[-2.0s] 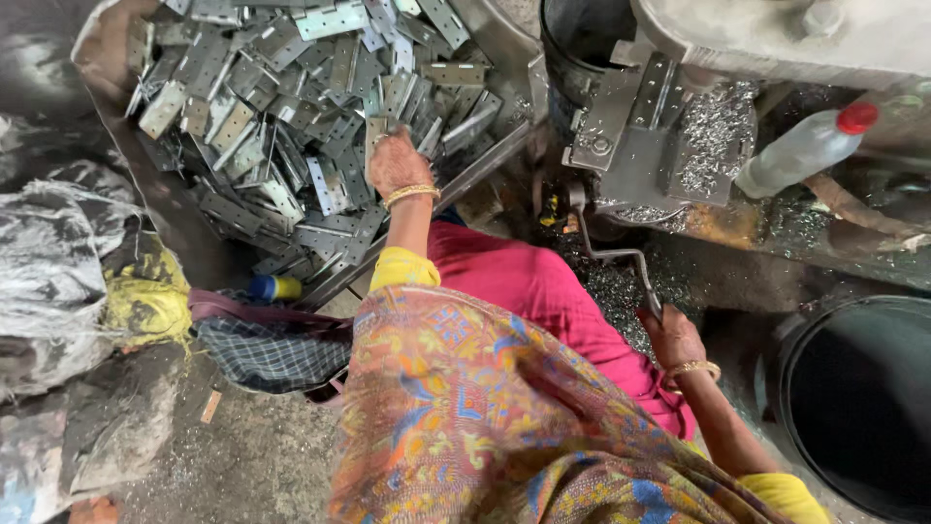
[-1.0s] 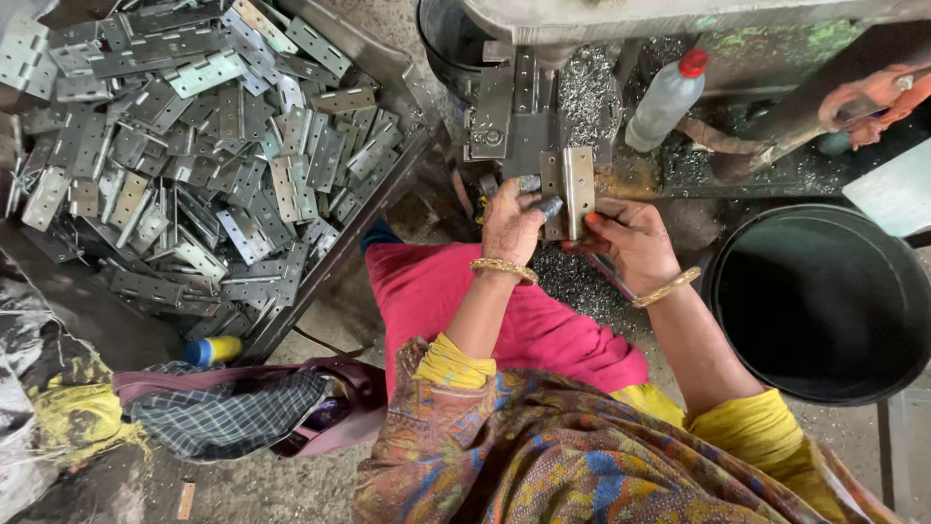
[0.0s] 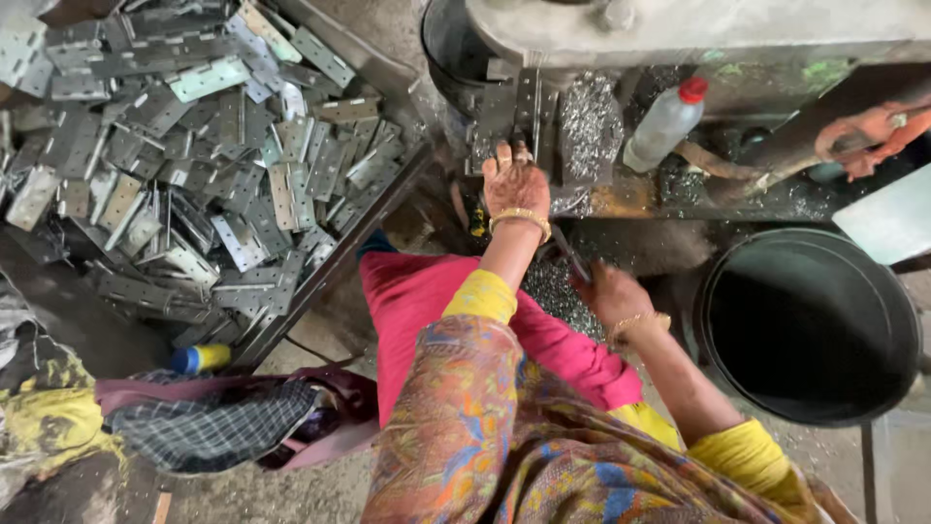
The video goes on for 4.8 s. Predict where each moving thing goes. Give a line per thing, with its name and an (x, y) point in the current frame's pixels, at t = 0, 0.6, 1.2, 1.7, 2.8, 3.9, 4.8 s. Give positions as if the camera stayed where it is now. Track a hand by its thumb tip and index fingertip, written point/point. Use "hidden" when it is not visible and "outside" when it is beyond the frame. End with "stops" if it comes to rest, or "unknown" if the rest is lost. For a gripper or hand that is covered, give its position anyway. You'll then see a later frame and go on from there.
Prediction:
steel hinge: (529, 148) (522, 114) (530, 91) (542, 168) (530, 134) (529, 105) (526, 88)
left hand: (526, 170)/(520, 162) (524, 154)/(520, 135) (528, 139)/(526, 123) (536, 210)/(522, 180) (525, 169)/(520, 155) (527, 153)/(527, 136) (365, 183)/(342, 167)

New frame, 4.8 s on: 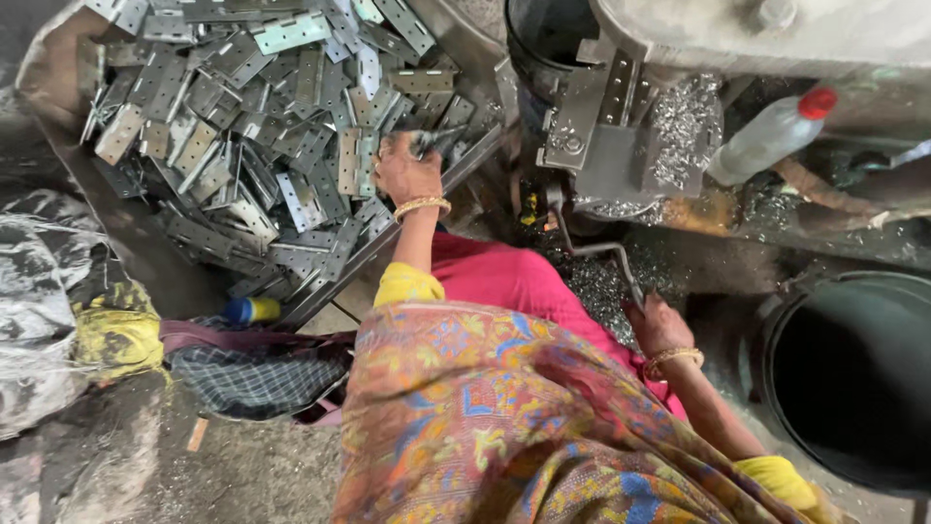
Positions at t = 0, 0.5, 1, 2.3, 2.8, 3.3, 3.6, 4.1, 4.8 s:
bent metal lever handle: (617, 250) (642, 199) hidden (627, 247) (624, 254) (629, 238) (631, 255) stops
steel hinge: (433, 143) (559, 218) (586, 195) (631, 126) (629, 118) (625, 176) (625, 130) stops
left hand: (430, 158)/(412, 138) (562, 211)/(557, 190) (557, 186)/(564, 173) (618, 168)/(616, 160) (617, 152)/(620, 130) (604, 216)/(605, 188) (636, 157)/(627, 140) (614, 175)/(605, 172) (611, 182)/(607, 175)
right hand: (625, 301)/(646, 296) (568, 237)/(571, 212) (608, 206)/(602, 193) (634, 301)/(651, 312) (635, 306)/(650, 322) (628, 286)/(653, 290) (625, 287)/(646, 290) (631, 301)/(648, 306) (637, 302)/(657, 307)

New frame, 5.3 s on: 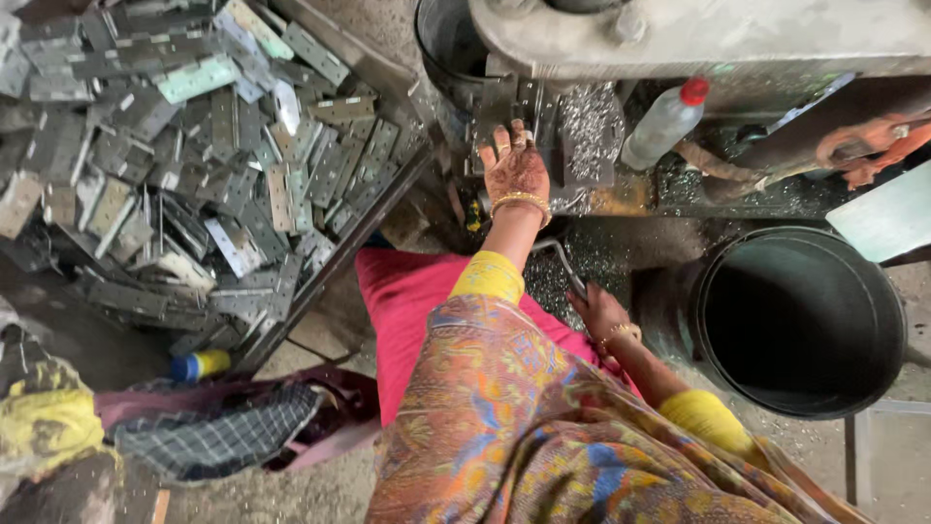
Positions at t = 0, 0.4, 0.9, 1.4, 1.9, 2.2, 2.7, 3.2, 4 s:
steel hinge: hidden hidden (282, 193) (447, 133) (528, 155) (532, 137) (532, 121) (529, 104) (531, 142)
left hand: (527, 159)/(523, 137) (530, 143)/(524, 118) (313, 182)/(293, 165) (453, 151)/(449, 134) (529, 188)/(525, 179) (523, 162)/(522, 147) (524, 157)/(519, 147) (529, 137)/(522, 127) (534, 163)/(526, 155)
right hand: (568, 292)/(585, 296) (574, 292)/(582, 302) (578, 293)/(598, 293) (574, 286)/(591, 289) (577, 273)/(599, 266) (573, 295)/(585, 288) (578, 291)/(594, 291) (569, 297)/(585, 303) (570, 275)/(589, 267)

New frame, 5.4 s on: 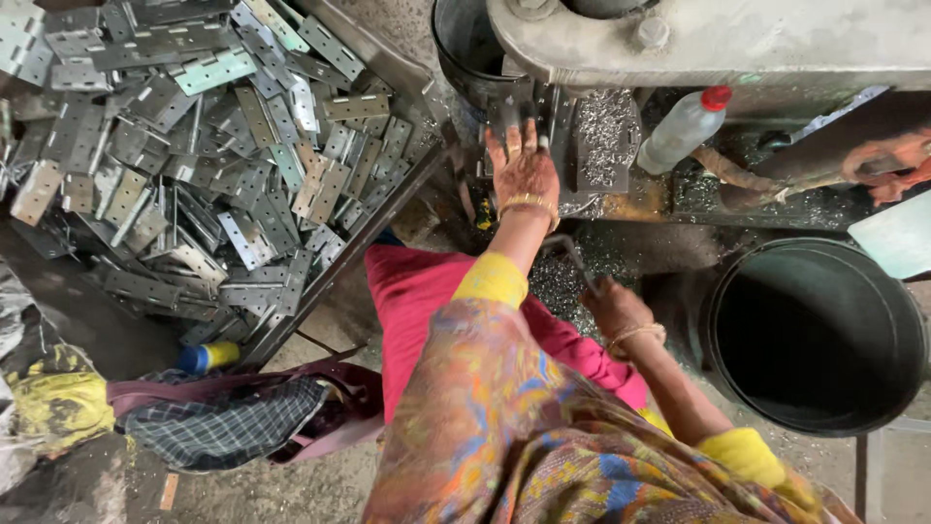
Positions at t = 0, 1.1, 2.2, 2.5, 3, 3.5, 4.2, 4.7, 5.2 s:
steel hinge: (545, 119) (550, 94) (550, 94) (550, 94) hidden hidden hidden hidden hidden
steel hinge: hidden (255, 209) (545, 158) (553, 161) (543, 141) (541, 143) (544, 115) (542, 108) (554, 122)
left hand: (538, 161)/(535, 135) (314, 206)/(278, 196) (546, 206)/(562, 180) (562, 202)/(539, 167) (534, 172)/(528, 152) (536, 172)/(530, 150) (540, 156)/(537, 130) (541, 143)/(537, 122) (574, 152)/(575, 131)
right hand: (584, 300)/(600, 298) (588, 293)/(605, 290) (579, 289)/(599, 275) (587, 277)/(608, 258) (584, 288)/(607, 282) (572, 292)/(591, 285) (573, 295)/(591, 287) (573, 300)/(593, 294) (580, 284)/(604, 260)

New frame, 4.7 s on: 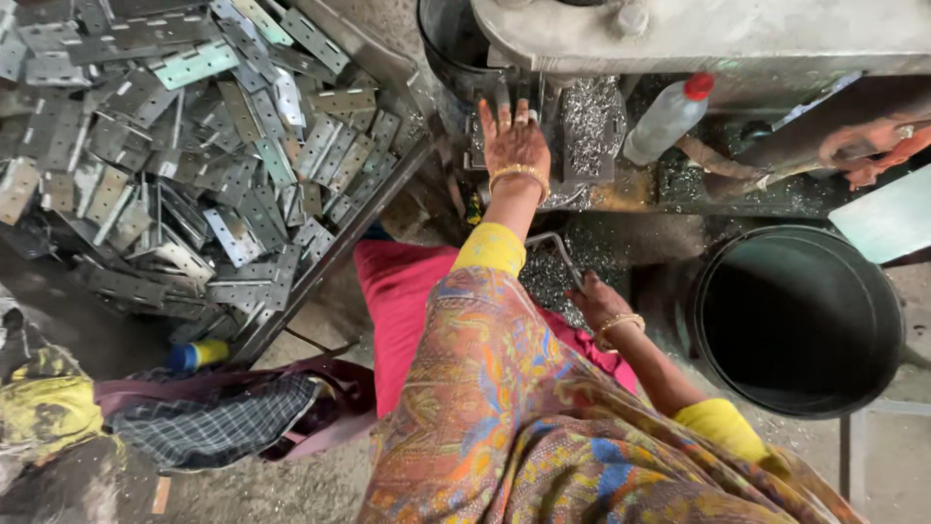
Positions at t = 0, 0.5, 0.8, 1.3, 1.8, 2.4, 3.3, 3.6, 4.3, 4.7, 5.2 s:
bent metal lever handle: (556, 239) (578, 243) (576, 228) (562, 240) (550, 236) (548, 238) (554, 232) (558, 238) (550, 237) (552, 244) (588, 252)
steel hinge: (534, 105) (545, 117) (535, 152) (539, 139) (529, 119) (529, 103) (544, 89) stops
steel hinge: hidden hidden hidden hidden hidden hidden hidden hidden (351, 155) (351, 164) (522, 174)
left hand: (534, 138)/(530, 118) (566, 147)/(566, 126) (530, 179)/(525, 167) (535, 169)/(532, 152) (521, 158)/(522, 141) (526, 140)/(521, 117) (354, 175)/(329, 138) (368, 179)/(336, 142) (366, 174)/(345, 159) (361, 180)/(348, 159) (500, 194)/(489, 159)
right hand: (570, 292)/(589, 286) (575, 275)/(598, 252) (579, 276)/(602, 251) (581, 294)/(597, 290) (577, 299)/(593, 293) (574, 295)/(586, 292) (594, 288)/(611, 280) (591, 292)/(608, 286) (584, 282)/(600, 276) (585, 288)/(600, 282) (540, 218)/(550, 197)

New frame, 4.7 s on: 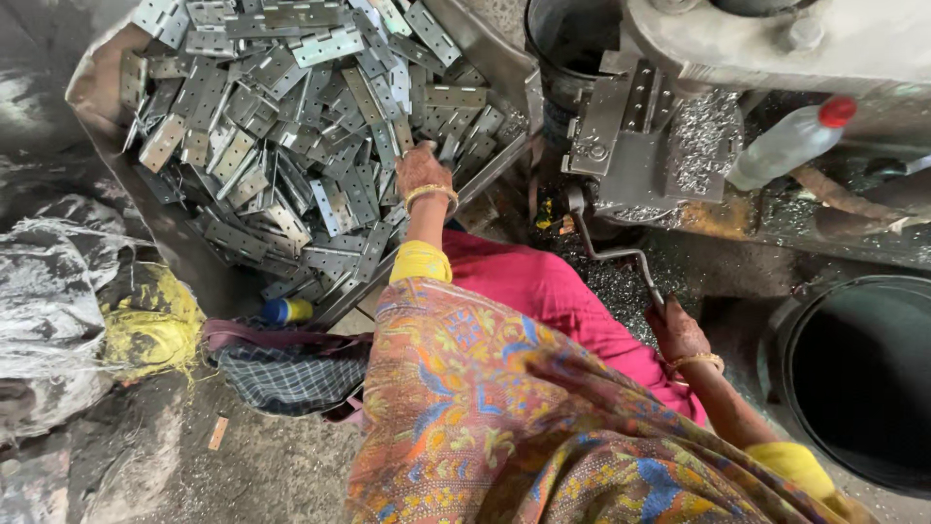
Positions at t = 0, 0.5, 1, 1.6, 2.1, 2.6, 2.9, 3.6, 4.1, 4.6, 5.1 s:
bent metal lever handle: (639, 256) (762, 258) (762, 258) (660, 258) (654, 250) (656, 237) (675, 239) (710, 238) (667, 248) (654, 254) (651, 260)
steel hinge: (433, 148) (611, 181) (640, 169) (635, 152) (632, 128) (637, 105) (636, 117) (636, 169) (632, 150) (633, 134) (639, 123)
left hand: (440, 165)/(431, 144) (584, 198)/(579, 161) (628, 205)/(643, 189) (628, 178)/(623, 156) (620, 160)/(621, 140) (628, 141)/(630, 119) (641, 155)/(628, 135) (627, 201)/(623, 184) (623, 184)/(619, 168) (622, 167)/(619, 155) (625, 172)/(624, 146)
right hand: (647, 310)/(664, 307) (623, 229)/(634, 210) (669, 257)/(715, 198) (649, 316)/(669, 313) (649, 313)/(665, 314) (644, 317)/(663, 315) (653, 308)/(674, 300) (660, 291)/(687, 264) (654, 308)/(674, 300) (646, 322)/(664, 314) (640, 321)/(659, 315)

